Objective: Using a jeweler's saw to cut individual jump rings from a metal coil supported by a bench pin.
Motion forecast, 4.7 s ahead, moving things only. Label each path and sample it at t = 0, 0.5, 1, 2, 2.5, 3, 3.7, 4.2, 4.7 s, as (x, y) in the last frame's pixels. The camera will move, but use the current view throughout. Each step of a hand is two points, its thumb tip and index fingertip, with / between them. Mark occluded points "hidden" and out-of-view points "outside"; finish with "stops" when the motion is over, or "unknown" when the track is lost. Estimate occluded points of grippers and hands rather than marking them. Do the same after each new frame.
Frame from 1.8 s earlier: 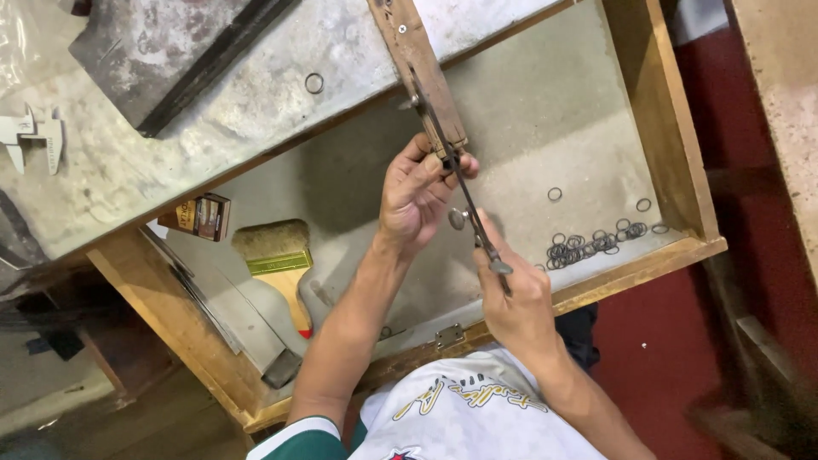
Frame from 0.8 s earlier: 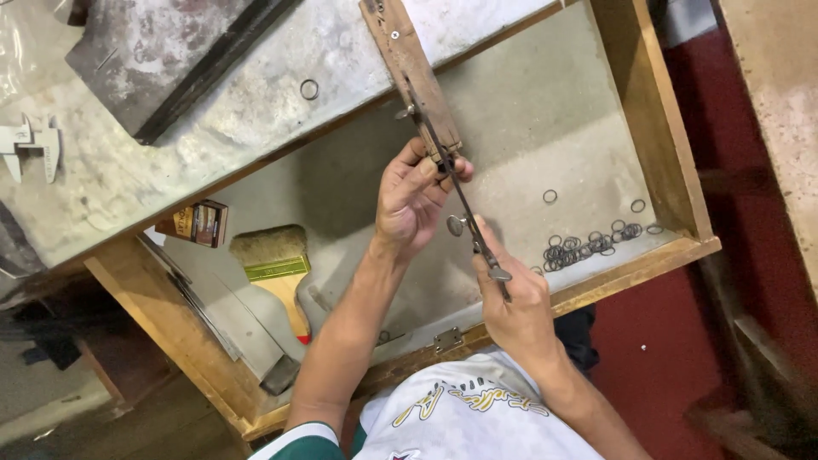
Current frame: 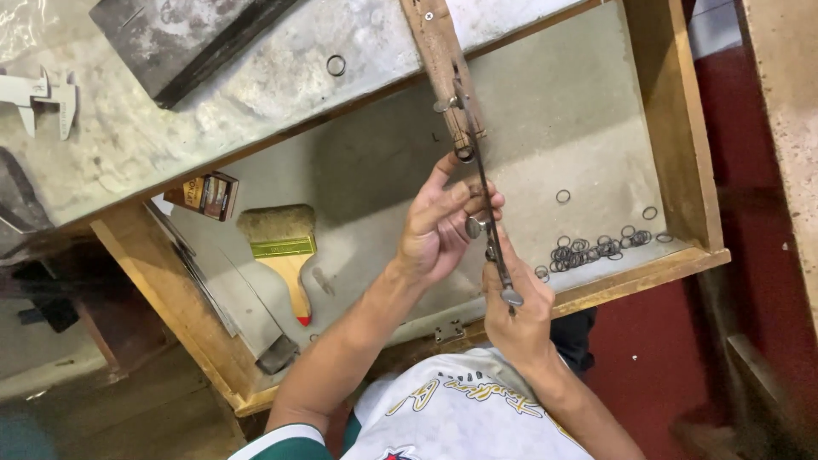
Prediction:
jeweler's saw: (488, 211) (549, 264) (504, 277) (638, 211) (636, 220) stops
small metal jump ring: hidden (497, 263) (494, 279) (487, 317) (502, 309) (504, 306) (506, 258) (509, 290) (504, 323)
small metal jump ring: (335, 65) (335, 65) (335, 65) (335, 65) hidden hidden (344, 73) (499, 288) (501, 322)
left hand: (466, 193)/(465, 158) (486, 257)/(492, 256) (484, 278)/(483, 274) (473, 317)/(475, 308) (486, 313)/(488, 302) (489, 308)/(494, 297) (352, 98)/(336, 79) (496, 311)/(494, 293) (497, 350)/(490, 339)
right hand: (498, 264)/(499, 230) (500, 312)/(518, 281) (491, 305)/(501, 290) (611, 274)/(636, 257) (516, 321)/(526, 308) (512, 311)/(523, 302) (514, 255)/(519, 255) (510, 281)/(521, 277) (493, 324)/(512, 313)

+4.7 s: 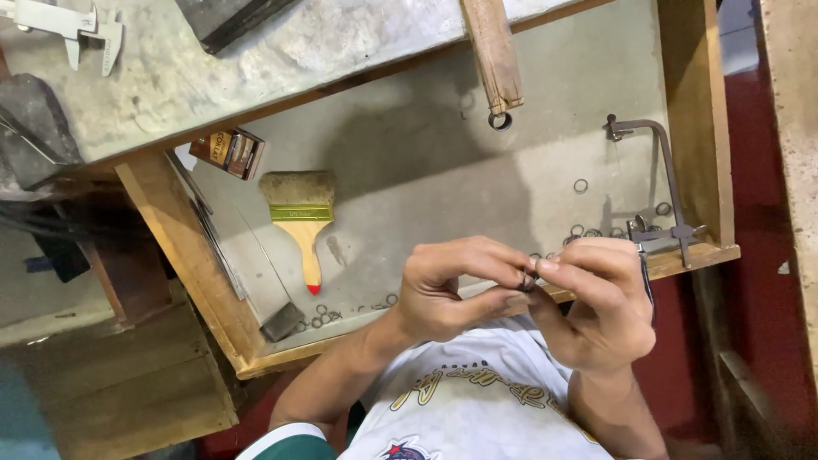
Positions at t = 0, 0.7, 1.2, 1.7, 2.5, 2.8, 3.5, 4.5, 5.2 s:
small metal jump ring: (533, 272) (536, 293) (541, 304) (540, 306) (541, 318) (539, 317) (534, 293) (532, 278) (511, 216)
small metal jump ring: (525, 280) (531, 298) (536, 307) (537, 309) (537, 322) (536, 320) (531, 295) (528, 280) (509, 217)
left hand: (526, 296)/(520, 284) (531, 308)/(528, 299) (534, 313)/(534, 304) (535, 313)/(535, 308) (538, 322)/(536, 319) (537, 320)/(536, 319) (529, 299)/(528, 295) (526, 287)/(526, 278) (509, 225)/(512, 218)
right hand: (519, 278)/(541, 265) (523, 285)/(540, 282) (525, 299)/(542, 290) (523, 299)/(542, 292) (527, 285)/(543, 306) (527, 282)/(541, 303) (518, 289)/(536, 280) (518, 282)/(534, 264) (510, 167)/(543, 144)

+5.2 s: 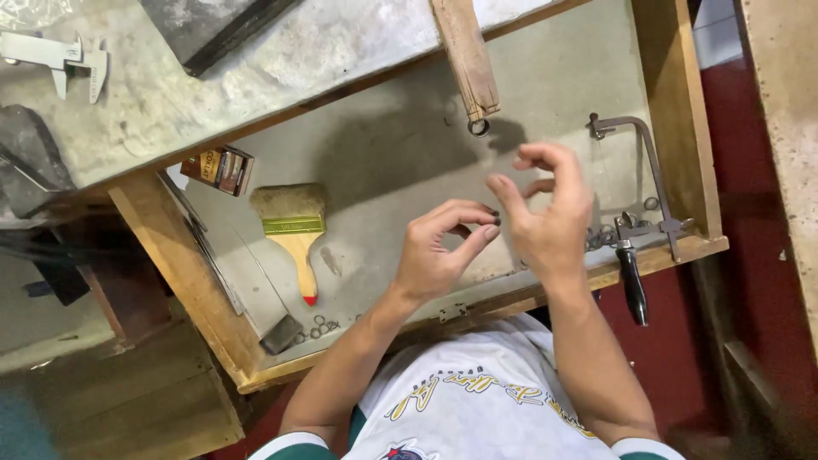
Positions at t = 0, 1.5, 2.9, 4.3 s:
dark metal wire coil: (478, 125) (511, 272) (511, 280) (505, 279)
left hand: (494, 228)/(497, 220) (494, 281)/(495, 275) (488, 290)/(494, 282) (486, 293)/(492, 279)
right hand: (492, 171)/(522, 147) (529, 276)/(531, 250) (528, 294)/(534, 264) (525, 292)/(531, 265)

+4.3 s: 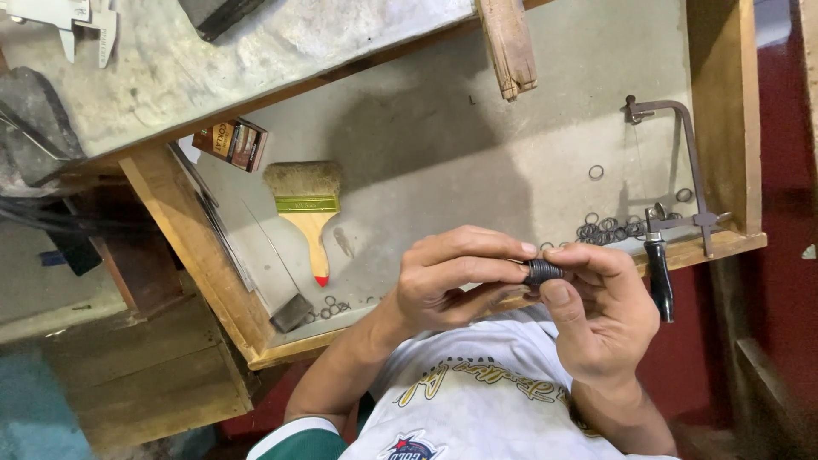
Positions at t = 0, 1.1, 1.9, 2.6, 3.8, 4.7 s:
dark metal wire coil: (544, 271) (540, 273) (532, 267) (509, 247) (532, 293) (542, 299)
thin metal rod: hidden hidden hidden hidden (683, 342) (687, 361)
left hand: (517, 284)/(525, 270) (519, 292)/(520, 271) (505, 274)/(512, 263) (492, 251)/(491, 248) (513, 290)/(516, 286) (521, 303)/(528, 298)
right hand: (556, 283)/(562, 255) (550, 283)/(557, 256) (543, 281)/(550, 252) outside (573, 302)/(590, 303) (567, 312)/(592, 315)

